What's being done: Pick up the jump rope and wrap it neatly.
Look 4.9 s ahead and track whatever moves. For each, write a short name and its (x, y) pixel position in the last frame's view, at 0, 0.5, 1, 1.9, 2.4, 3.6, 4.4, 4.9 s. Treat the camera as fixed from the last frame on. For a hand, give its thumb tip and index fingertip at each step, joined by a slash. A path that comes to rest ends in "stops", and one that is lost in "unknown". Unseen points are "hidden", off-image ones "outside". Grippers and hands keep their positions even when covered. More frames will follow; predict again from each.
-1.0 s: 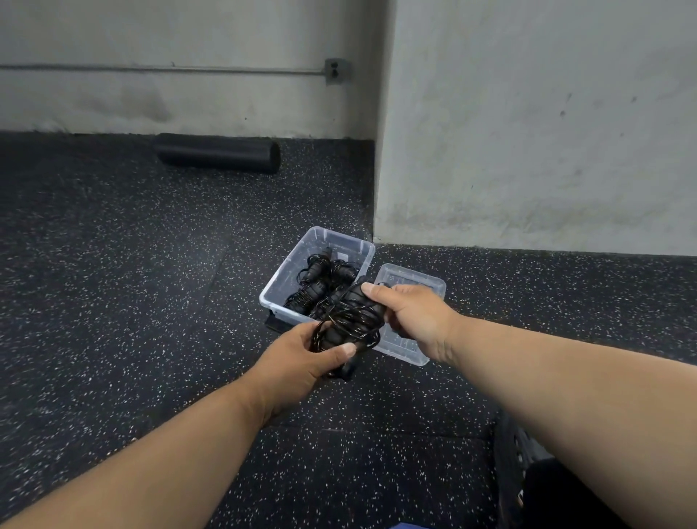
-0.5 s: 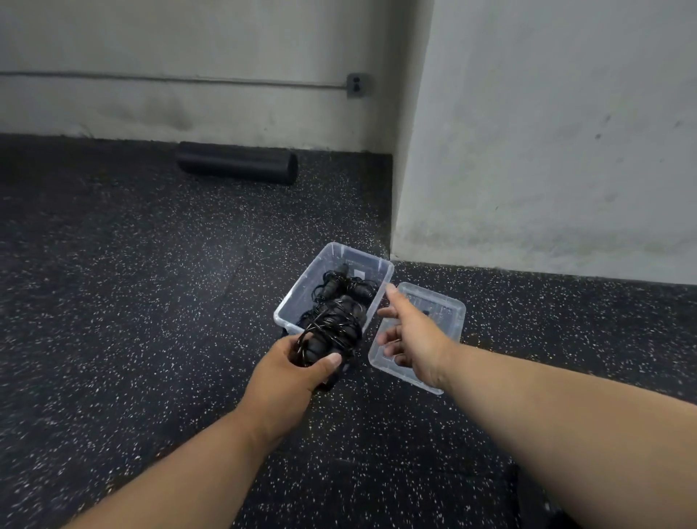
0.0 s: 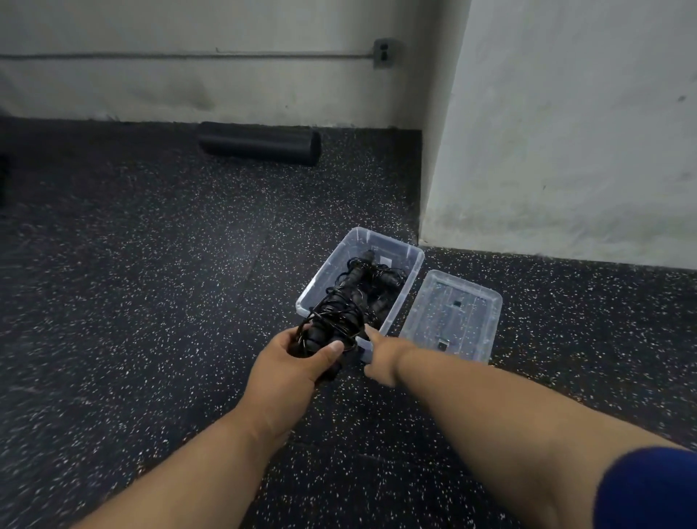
coiled black jump rope: (330, 324) (330, 336) (342, 351) (379, 399) (385, 394) (385, 394) (385, 394) hidden
clear plastic storage bin: (362, 289) (363, 309) (360, 420) (360, 430) stops
clear plastic lid with black handle: (451, 322) (451, 322) (451, 322) (451, 322) (451, 322) (463, 329) (471, 301) (400, 348)
left hand: (340, 344)/(323, 330) (337, 349)/(320, 331) (355, 375)/(341, 363) (366, 401)/(351, 381) (365, 394)/(358, 378) (361, 384)/(359, 372) (356, 415)/(346, 393) (316, 437)/(254, 384)
right hand: (366, 365)/(369, 320) (388, 381)/(376, 368) (395, 518)/(390, 500) (396, 382)/(402, 388) (430, 348)/(433, 359) (467, 382)/(457, 378) (508, 280)/(505, 266) (460, 285)/(461, 290)

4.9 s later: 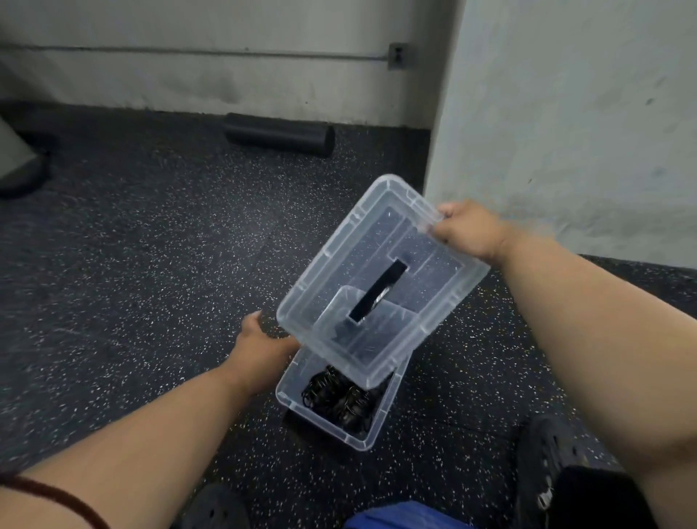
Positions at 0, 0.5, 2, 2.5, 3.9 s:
clear plastic storage bin: (346, 376) (346, 376) (384, 366) stops
clear plastic lid with black handle: (380, 284) (359, 355) (384, 354) stops
left hand: (308, 338)/(263, 305) (308, 369)/(292, 352) (323, 344)/(329, 340) (322, 343)/(329, 340) (329, 354)/(314, 354)
right hand: (428, 233)/(430, 238) (389, 296)/(385, 300) (446, 337)/(459, 358) (443, 335)/(468, 346) (453, 358)/(455, 355)

